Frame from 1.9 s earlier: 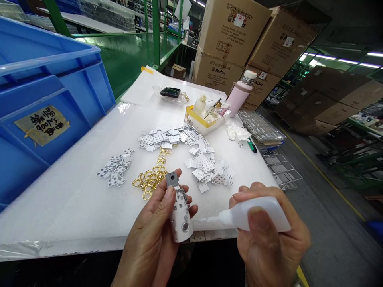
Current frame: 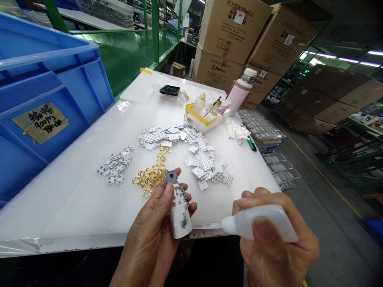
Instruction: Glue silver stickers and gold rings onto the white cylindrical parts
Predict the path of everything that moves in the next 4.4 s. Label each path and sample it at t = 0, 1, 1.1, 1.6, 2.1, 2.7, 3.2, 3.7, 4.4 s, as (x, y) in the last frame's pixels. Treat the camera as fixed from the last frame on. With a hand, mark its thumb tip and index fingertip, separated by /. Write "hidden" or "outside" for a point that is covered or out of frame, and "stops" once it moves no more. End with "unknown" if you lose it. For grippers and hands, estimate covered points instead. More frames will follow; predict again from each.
white cylindrical part with grey top: (178, 206) (175, 205) (173, 205) (142, 204) (136, 214) (151, 206) (162, 203) (164, 198) (164, 200)
translucent white glue bottle: (261, 224) (267, 192) (264, 171) (257, 175) (250, 165) stops
gold ring: hidden hidden hidden hidden hidden (184, 171) (192, 190) (180, 211) (179, 215)
left hand: (176, 189)/(179, 175) (172, 187)/(175, 176) (167, 186)/(171, 174) (137, 190)/(143, 172) (140, 195)/(140, 172) (147, 189)/(153, 172) (158, 188)/(161, 172) (162, 188)/(154, 171) (164, 197)/(148, 174)
right hand: (254, 212)/(240, 210) (281, 180)/(258, 180) (270, 170)/(253, 170) (262, 169)/(269, 163) (180, 142)/(175, 147) (185, 175)/(189, 175) (191, 199)/(191, 185) (181, 219)/(178, 208) (179, 223)/(179, 219)

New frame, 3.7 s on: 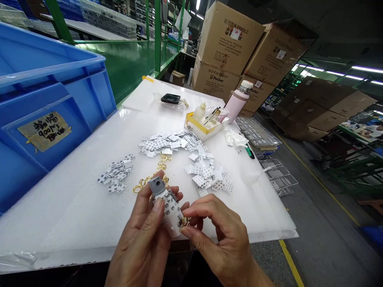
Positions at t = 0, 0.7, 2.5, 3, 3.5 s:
gold ring: (184, 222) (183, 226) (158, 222) (156, 222) hidden
left hand: (165, 198)/(157, 179) (167, 207)/(151, 183) (161, 196)/(168, 176) (159, 195)/(164, 177) unknown
right hand: (185, 229)/(183, 218) (183, 233)/(184, 229) unknown

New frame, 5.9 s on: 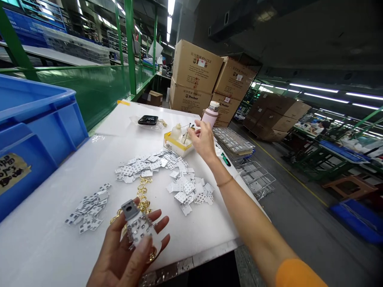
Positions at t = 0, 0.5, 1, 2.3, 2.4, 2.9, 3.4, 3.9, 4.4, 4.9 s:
white cylindrical part with grey top: hidden (149, 226) (162, 230) (167, 232) (167, 232) (167, 233) (165, 232) (166, 233) stops
translucent white glue bottle: hidden (232, 186) (230, 200) (228, 215) (228, 216) (228, 217) (241, 235) (236, 238) (255, 238) (234, 228)
gold ring: hidden (151, 253) (157, 255) (161, 258) (161, 258) (161, 259) (159, 259) (161, 259) (156, 262) hidden
right hand: (190, 127)/(191, 125) (227, 186)/(234, 183) (234, 192)/(232, 204) (222, 208)/(214, 209) (220, 208)/(214, 211) (220, 209)/(214, 212) (234, 226)/(225, 223) (226, 229)/(221, 227) (256, 231)/(241, 227) (228, 220)/(221, 220)

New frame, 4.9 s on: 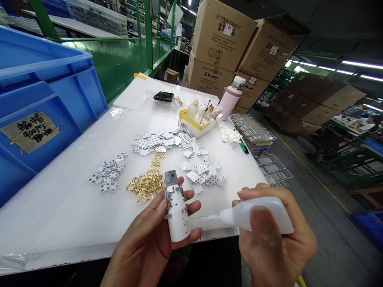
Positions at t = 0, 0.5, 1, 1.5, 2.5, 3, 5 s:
silver patterned sticker: hidden hidden hidden hidden hidden (218, 176) (187, 226)
left hand: (177, 198)/(182, 181) (178, 201)/(181, 182) (175, 203)/(181, 182) (175, 206)/(179, 184) (175, 199)/(173, 180) (175, 198)/(175, 182) (194, 214)/(174, 188)
right hand: (253, 205)/(241, 203) (248, 206)/(238, 204) (258, 219)/(244, 213) (255, 220)/(242, 214) (258, 168)/(263, 165) (222, 179)/(215, 173) (206, 214)/(193, 212)

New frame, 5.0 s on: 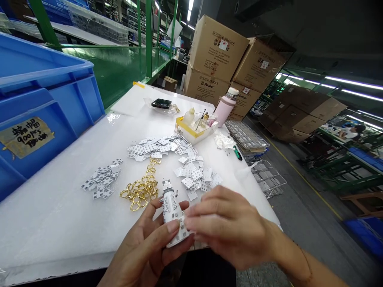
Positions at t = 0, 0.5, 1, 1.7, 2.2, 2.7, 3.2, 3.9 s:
white cylindrical part with grey top: (172, 212) (165, 209) (158, 206) (155, 202) (157, 198) (163, 202) stops
silver patterned sticker: (180, 232) (167, 229) (155, 226) (151, 222) (157, 219) (160, 219) stops
silver patterned sticker: hidden hidden (176, 152) (184, 180) (179, 197) (172, 201) (172, 203) (171, 205)
right hand: (199, 220)/(186, 218) (173, 149)/(174, 148) (176, 153)/(177, 156) (187, 178)/(185, 174) (189, 202)/(183, 196) (190, 211)/(177, 205) (192, 215)/(175, 207) (189, 223)/(171, 211)

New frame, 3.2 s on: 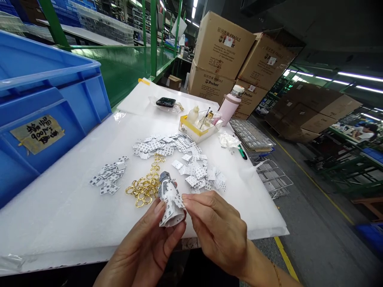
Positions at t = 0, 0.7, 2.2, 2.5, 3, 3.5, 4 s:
white cylindrical part with grey top: (170, 200) (170, 199) (181, 191) (181, 190) (184, 193) (172, 192) (175, 190)
translucent white glue bottle: (248, 173) (248, 173) (248, 173) (248, 173) (248, 173) (248, 173) (260, 172)
silver patterned sticker: (177, 200) (175, 202) (172, 205) (171, 213) (175, 212) (163, 212) (167, 209)
left hand: (166, 210)/(161, 189) (166, 214)/(160, 193) (173, 209)/(164, 210) (170, 201)/(164, 204) (174, 203)/(173, 197) (166, 208)/(166, 196) (173, 212)/(165, 195)
right hand: (196, 213)/(179, 205) (193, 220)/(175, 208) (172, 219)/(183, 189) (176, 228)/(187, 190) (182, 224)/(194, 188) (258, 180)/(269, 174) (260, 170)/(259, 181)

